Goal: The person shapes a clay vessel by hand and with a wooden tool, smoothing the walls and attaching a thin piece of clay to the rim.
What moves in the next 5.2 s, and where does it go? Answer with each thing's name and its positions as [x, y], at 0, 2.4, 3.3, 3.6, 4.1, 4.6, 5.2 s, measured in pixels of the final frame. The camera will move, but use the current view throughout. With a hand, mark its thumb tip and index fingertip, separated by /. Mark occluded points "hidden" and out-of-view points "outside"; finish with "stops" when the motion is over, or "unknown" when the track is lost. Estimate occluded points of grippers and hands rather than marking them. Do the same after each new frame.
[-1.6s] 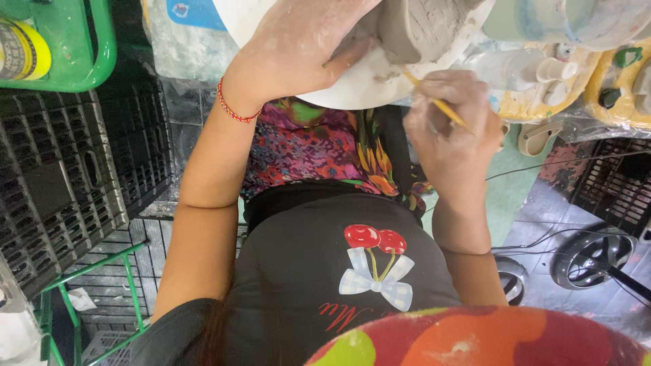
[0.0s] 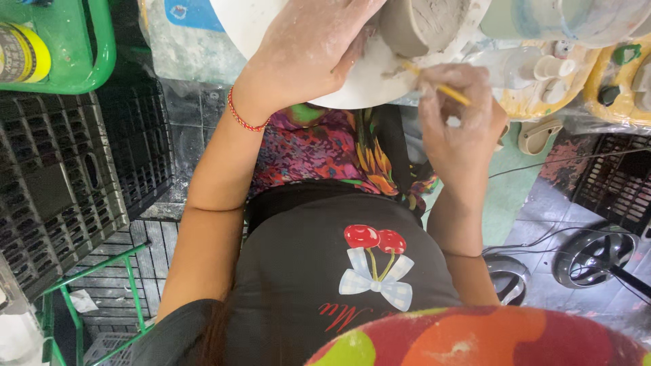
yellow sculpting tool: [439, 85] [497, 103] [434, 108] [432, 106] [454, 120] [443, 102] [451, 103]
gray clay vessel: hidden [414, 36] [403, 44] stops
right hand: [427, 88]/[433, 85] [468, 93]/[498, 89] [413, 103]/[425, 99] [415, 106]/[426, 101] [428, 103]/[436, 106] [428, 100]/[440, 95] [442, 101]/[451, 96]

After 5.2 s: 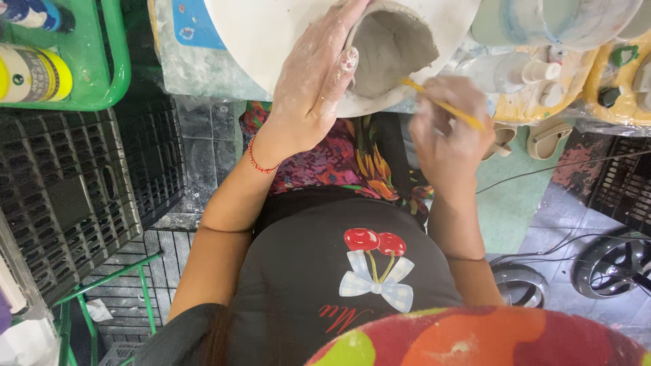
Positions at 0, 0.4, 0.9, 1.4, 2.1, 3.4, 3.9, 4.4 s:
yellow sculpting tool: [444, 105] [454, 111] [411, 107] [388, 120] [369, 125] [436, 111] [414, 127] [441, 99]
gray clay vessel: [391, 50] [397, 49] [405, 43] stops
left hand: [348, 56]/[356, 5] [357, 60]/[358, 7] [372, 60]/[365, 5] [369, 59]/[365, 9] [352, 52]/[367, 9] [356, 60]/[364, 17] [356, 68]/[365, 30] [356, 56]/[366, 12]
right hand: [435, 103]/[442, 98] [451, 104]/[455, 97] [401, 112]/[404, 97] [377, 119]/[386, 109] [349, 131]/[364, 120] [421, 112]/[428, 104] [398, 131]/[407, 123] [427, 102]/[434, 94]

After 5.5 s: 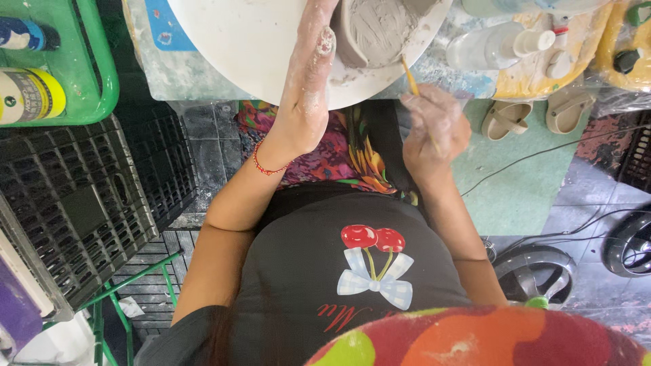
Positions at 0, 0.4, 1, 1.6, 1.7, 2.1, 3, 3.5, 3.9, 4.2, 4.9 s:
yellow sculpting tool: [420, 105] [408, 109] [405, 110] [410, 110] [419, 110] [412, 86] [403, 88] [398, 95] [434, 96] [405, 89] [402, 92]
left hand: [325, 48]/outside [323, 47]/[334, 2] [328, 58]/[333, 13] [320, 48]/outside [321, 48]/[327, 0] [331, 51]/[329, 2] [327, 57]/[325, 6] stops
right hand: [414, 105]/[415, 97] [404, 121]/[402, 107] [396, 118]/[399, 112] [409, 116]/[412, 102] [420, 111]/[428, 98] [414, 87]/[425, 88] [406, 88]/[417, 92] [401, 96]/[411, 97] [433, 97]/[447, 97] [407, 90]/[417, 90] [406, 94]/[417, 93]

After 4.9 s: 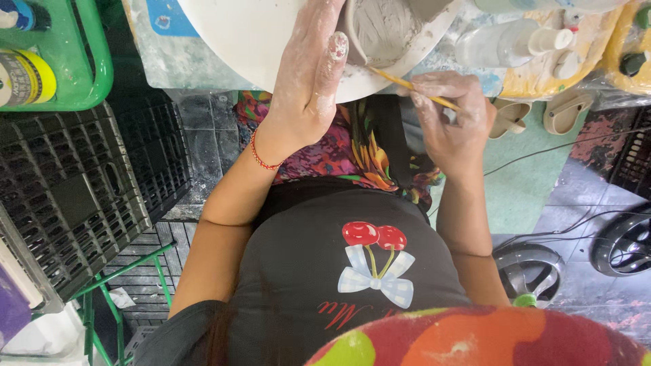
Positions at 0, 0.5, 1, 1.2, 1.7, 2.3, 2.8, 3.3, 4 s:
yellow sculpting tool: [413, 88] [407, 92] [406, 97] [433, 88] [425, 74] [454, 85] [469, 107] outside [395, 98]
gray clay vessel: [392, 24] [393, 26] [396, 27] [395, 26] [393, 26] [391, 26] [390, 23] [361, 42] [379, 35]
left hand: [337, 48]/outside [337, 48]/outside [339, 49]/outside [338, 49]/outside [335, 48]/outside [333, 47]/outside [336, 52]/outside [304, 58]/outside [296, 35]/outside
right hand: [417, 91]/[429, 90] [407, 94]/[416, 88] [410, 103]/[419, 98] [435, 89]/[447, 87] [434, 75]/[448, 78] [456, 83]/[474, 86] [473, 119]/[483, 112] [592, 8]/outside [406, 109]/[413, 105]

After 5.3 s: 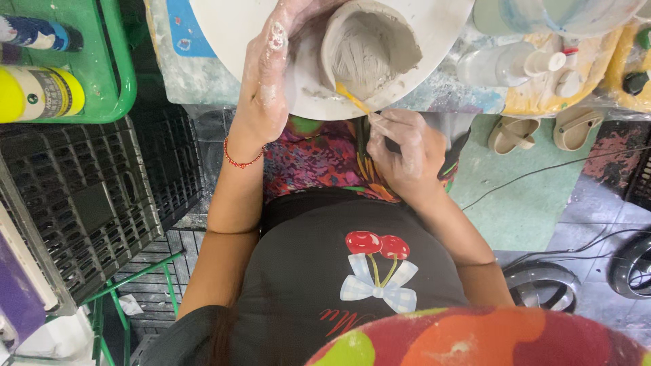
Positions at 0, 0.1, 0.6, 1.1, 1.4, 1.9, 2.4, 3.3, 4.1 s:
yellow sculpting tool: [370, 113] [371, 113] [382, 109] [380, 108] [374, 106] [371, 113] [373, 115] [369, 124] [425, 14]
white round pottery turntable: [331, 33] [331, 33] [331, 33] [331, 33] [340, 32] [338, 35] [343, 36] [335, 30] [357, 4]
left hand: [271, 33]/outside [273, 33]/[322, 0] [278, 32]/[321, 1] [312, 70]/[321, 2] [308, 73]/[315, 4] [303, 121]/[318, 63] [302, 124]/[315, 59] [269, 94]/[291, 53] outside
right hand: [374, 124]/[382, 121] [372, 122]/[379, 119] [384, 117]/[390, 116] [381, 119]/[387, 116] [377, 117]/[386, 115] [368, 122]/[384, 117] [370, 120]/[382, 122] [374, 143]/[378, 142] [445, 55]/[453, 13]

